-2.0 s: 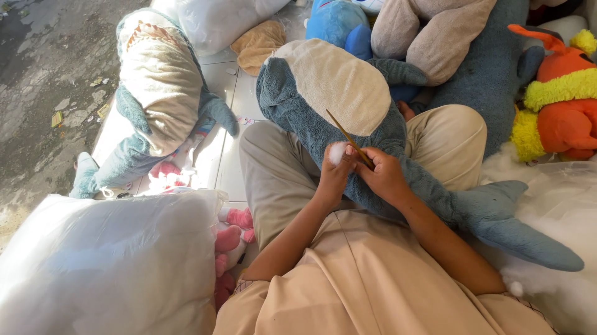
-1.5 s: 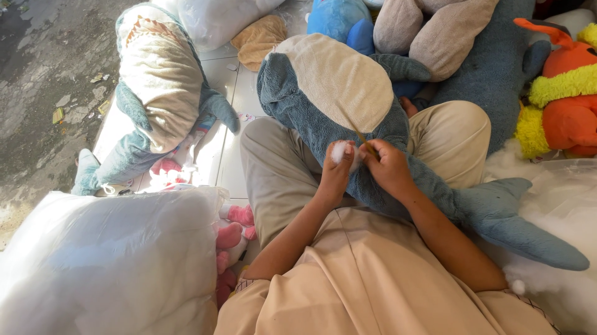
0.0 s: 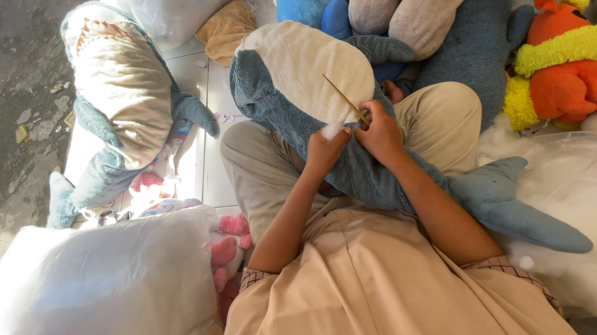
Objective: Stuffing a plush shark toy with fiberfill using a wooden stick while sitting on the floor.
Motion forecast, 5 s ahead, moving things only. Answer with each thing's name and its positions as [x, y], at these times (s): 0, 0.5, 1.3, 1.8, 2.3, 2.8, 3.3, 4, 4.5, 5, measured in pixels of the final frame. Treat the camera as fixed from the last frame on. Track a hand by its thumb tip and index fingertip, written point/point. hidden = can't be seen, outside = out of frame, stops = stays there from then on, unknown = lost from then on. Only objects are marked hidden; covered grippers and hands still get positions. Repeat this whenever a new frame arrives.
blue-gray plush shark with cream belly: [350, 135] [346, 131] [348, 133] [360, 106] [333, 111] [332, 141] [349, 131] stops
thin wooden stick: [347, 100] [352, 100] [354, 107] [377, 79] [346, 93] [352, 117] [363, 103] [425, 78] [404, 96] [388, 150]
wad of white fiberfill: [331, 130] [330, 123] [242, 92] [251, 25] [136, 78] [220, 120] [348, 136] [340, 131] [346, 132] [338, 141]
left hand: [347, 133]/[344, 139] [350, 121]/[348, 127] [259, 82]/[251, 98] [270, 30]/[267, 39] [165, 74]/[160, 69] [235, 118]/[229, 121] [360, 130]/[346, 133] [352, 131]/[343, 144] [359, 128]/[350, 140] [352, 137]/[351, 138]
right hand: [356, 129]/[363, 108] [355, 124]/[362, 118] [355, 129]/[361, 129] [372, 99]/[376, 104] [362, 115]/[363, 108] [364, 139]/[368, 134] [370, 132]/[373, 125] [419, 91]/[407, 100] [380, 108]/[379, 108] [366, 137]/[364, 134]

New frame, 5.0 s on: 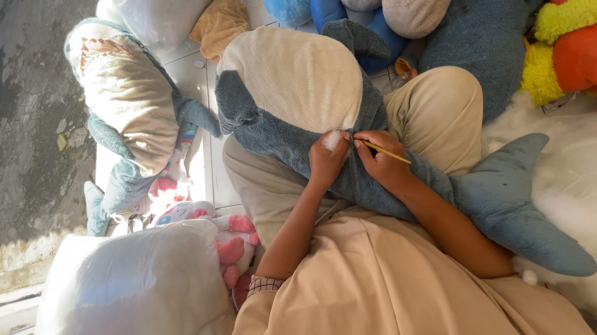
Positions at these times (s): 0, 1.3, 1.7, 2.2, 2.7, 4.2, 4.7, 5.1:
thin wooden stick: [381, 150] [394, 134] [428, 117] [345, 111] [360, 102] [351, 115] [424, 120] [377, 142]
wad of white fiberfill: [332, 140] [329, 142] [317, 134] [330, 139] [325, 144] stops
left hand: [346, 135]/[346, 136] [342, 137]/[342, 141] [327, 121]/[332, 128] [341, 131]/[342, 127] [338, 136]/[339, 138] [342, 143]/[343, 152] stops
right hand: [357, 138]/[355, 135] [372, 131]/[368, 137] [402, 120]/[387, 128] [343, 138]/[347, 119] [357, 125]/[357, 124] [358, 142]/[355, 119] [396, 130]/[390, 122] [354, 141]/[351, 138]

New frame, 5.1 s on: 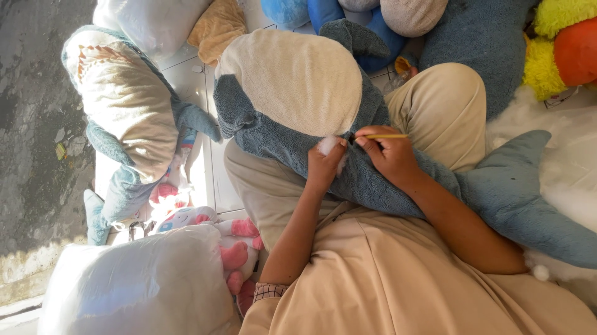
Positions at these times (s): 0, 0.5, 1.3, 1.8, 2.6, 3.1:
thin wooden stick: [381, 137] [396, 135] [388, 134] [400, 110] [397, 85] [348, 119]
left hand: [344, 139]/[345, 152] [343, 139]/[346, 151] [346, 141]/[346, 151] [327, 130]/[345, 136] [351, 139]/[346, 141] [348, 140]/[347, 144]
right hand: [357, 136]/[354, 134] [373, 133]/[370, 130] [370, 133]/[371, 138] [389, 119]/[379, 125] [381, 114]/[383, 111] [359, 138]/[355, 121]

